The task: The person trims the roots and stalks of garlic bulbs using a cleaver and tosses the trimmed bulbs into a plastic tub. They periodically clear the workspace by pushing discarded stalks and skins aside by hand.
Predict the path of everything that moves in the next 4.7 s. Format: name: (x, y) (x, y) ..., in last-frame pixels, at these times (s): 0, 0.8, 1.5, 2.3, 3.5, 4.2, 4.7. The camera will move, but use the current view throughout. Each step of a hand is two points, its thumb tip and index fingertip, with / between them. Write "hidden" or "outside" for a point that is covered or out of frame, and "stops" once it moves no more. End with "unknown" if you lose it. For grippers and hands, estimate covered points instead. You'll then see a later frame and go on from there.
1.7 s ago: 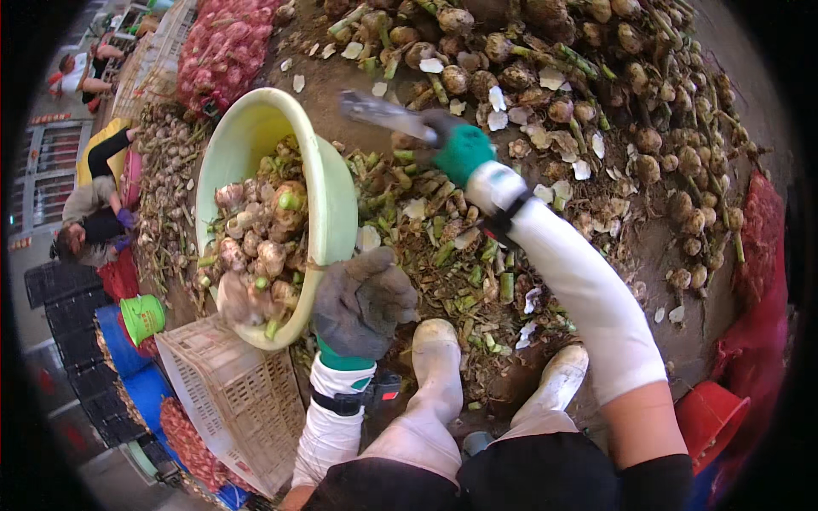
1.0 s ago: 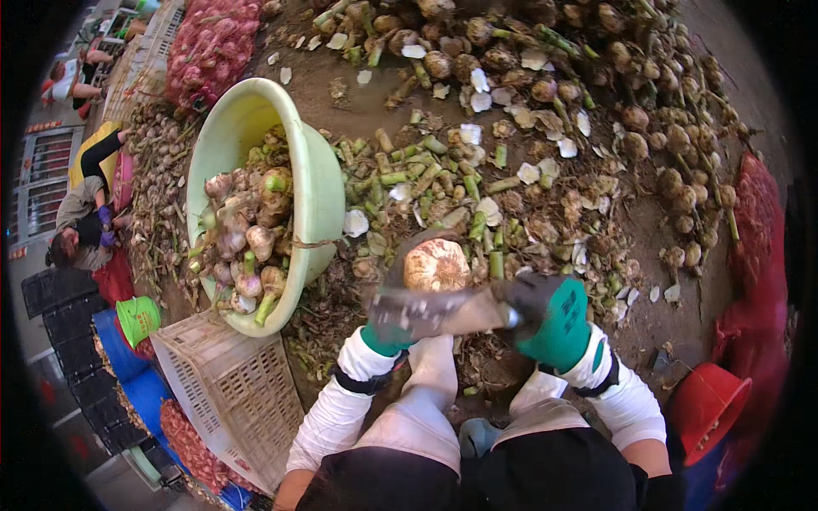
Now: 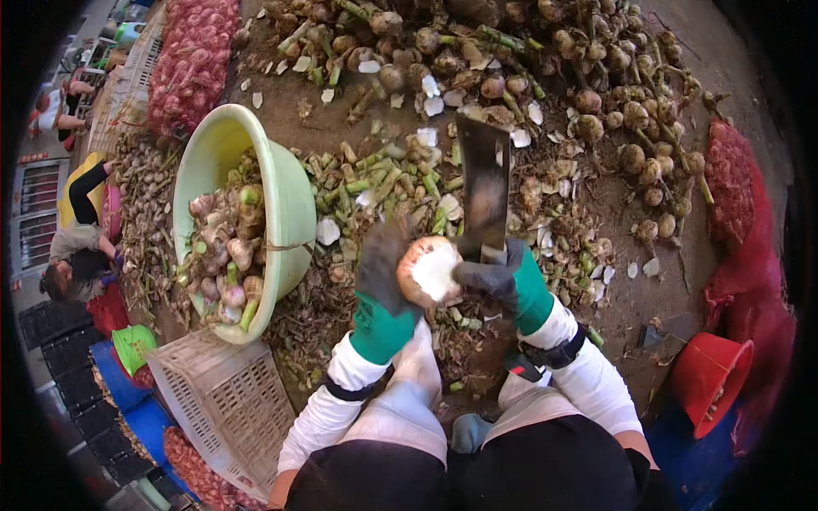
steel cleaver: (484, 185) (393, 65) (417, 282) (453, 220) (425, 299) (491, 207) (505, 208)
large pinkish garlic bulb: (429, 271) (214, 263) (251, 279) stops
small garlic bulb: hidden hidden (418, 258) (422, 274) hidden hidden hidden
garlic bulb: hidden hidden hidden hidden (428, 247) (453, 292) (370, 281)
left hand: (428, 285)/(415, 242) (289, 226)/(332, 209) (435, 284)/(441, 257) (389, 260)/(388, 242) (432, 246)/(445, 242) (463, 308)/(457, 256) (355, 247)/(374, 232)
right hand: (458, 280)/(454, 255) (451, 73)/(448, 62) (473, 294)/(471, 261) (440, 275)/(441, 253) (465, 312)/(464, 283) (492, 271)/(492, 259) (501, 224)/(509, 209)

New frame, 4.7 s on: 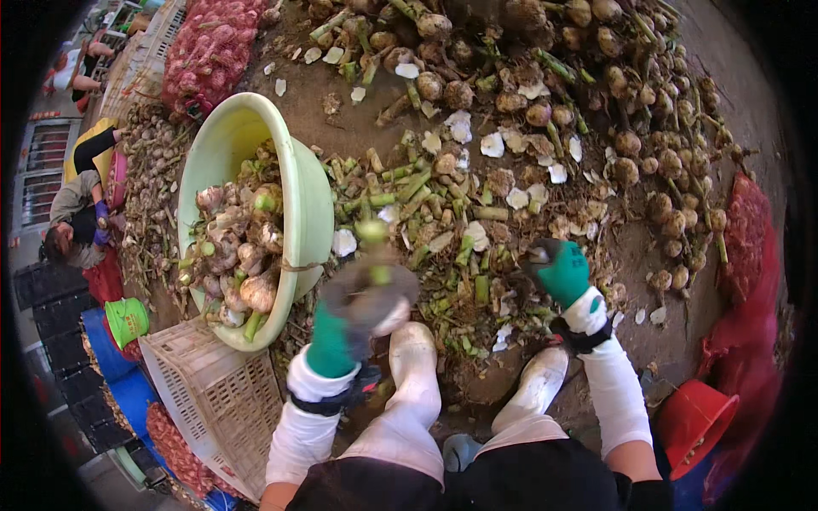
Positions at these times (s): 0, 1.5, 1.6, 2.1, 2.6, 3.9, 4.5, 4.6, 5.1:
steel cleaver: (528, 243) (430, 382) (443, 368) (537, 237) (543, 208) (433, 377) (534, 252) (526, 244) (581, 230)
garlic bulb: (383, 307) (225, 266) stops
garlic bulb: hidden (455, 338) (459, 335) (468, 306) (281, 331) hidden hidden hidden hidden
garlic bulb: hidden hidden hidden hidden hidden (459, 329) (477, 318) (469, 301) (300, 338)
left hand: (380, 286)/(400, 269) (444, 383)/(454, 341) (454, 385)/(460, 331) (439, 304)/(425, 263) (286, 276)/(345, 277) (442, 369)/(460, 333) (480, 343)/(474, 295) (451, 307)/(444, 270) (277, 273)/(283, 312)
right hand: (522, 260)/(532, 243) (484, 381)/(494, 351) (489, 368)/(499, 340) (484, 320)/(487, 294) (543, 236)/(553, 221) (489, 382)/(499, 352) (509, 321)/(508, 307) (484, 323)/(484, 297) (563, 245)/(566, 239)

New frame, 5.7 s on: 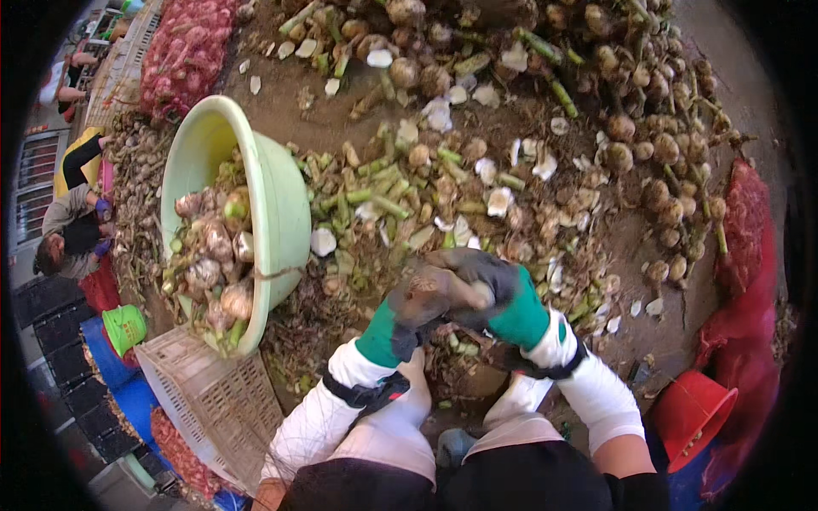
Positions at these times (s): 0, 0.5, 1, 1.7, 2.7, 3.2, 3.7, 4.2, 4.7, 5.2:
steel cleaver: (435, 294) (418, 389) (502, 294) (506, 289) (449, 338) (534, 263) (451, 323) (613, 140) (595, 168) (433, 350)
garlic bulb: hidden (437, 341) (416, 412) (439, 322) hidden hidden hidden hidden hidden hidden
garlic bulb: hidden hidden hidden hidden (446, 297) (459, 422) (446, 349) (162, 304) hidden hidden
garlic bulb: hidden hidden hidden hidden hidden hidden hidden hidden (579, 220) (450, 308)
left hand: (447, 311)/(470, 292) (420, 392)/(438, 358) (410, 439)/(436, 413) (445, 322)/(454, 296) (428, 336)/(457, 308) (457, 455)/(501, 415) (443, 328)/(457, 307) (173, 289)/(168, 283) (459, 326)/(451, 266) (435, 340)/(440, 304)
right hand: (455, 318)/(448, 265) (479, 368)/(488, 337) (511, 317)/(520, 311) (515, 302)/(525, 281) (502, 358)/(506, 319) (559, 308)/(569, 297) (484, 346)/(494, 309) (622, 182)/(632, 174) (580, 214)/(584, 204) (494, 369)/(501, 335)

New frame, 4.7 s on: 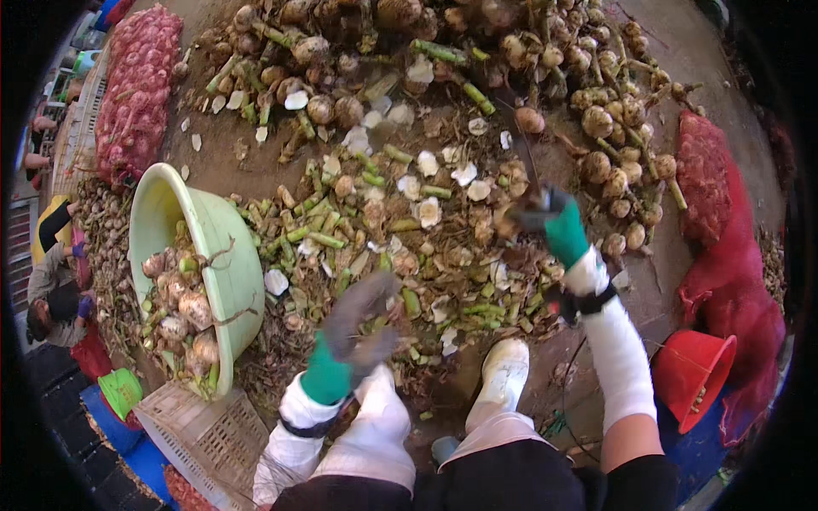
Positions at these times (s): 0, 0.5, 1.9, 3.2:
steel cleaver: (529, 160) (387, 364) (489, 183) (493, 258)
garlic bulb: (521, 215) (402, 323) (202, 384) hidden
left hand: (396, 339)/(383, 284) (392, 355)/(393, 320) (201, 332)/(235, 354) (393, 412)/(404, 392)
right hand: (521, 209)/(524, 197) (451, 375)/(450, 341) (511, 225)/(521, 212) (491, 313)/(494, 298)

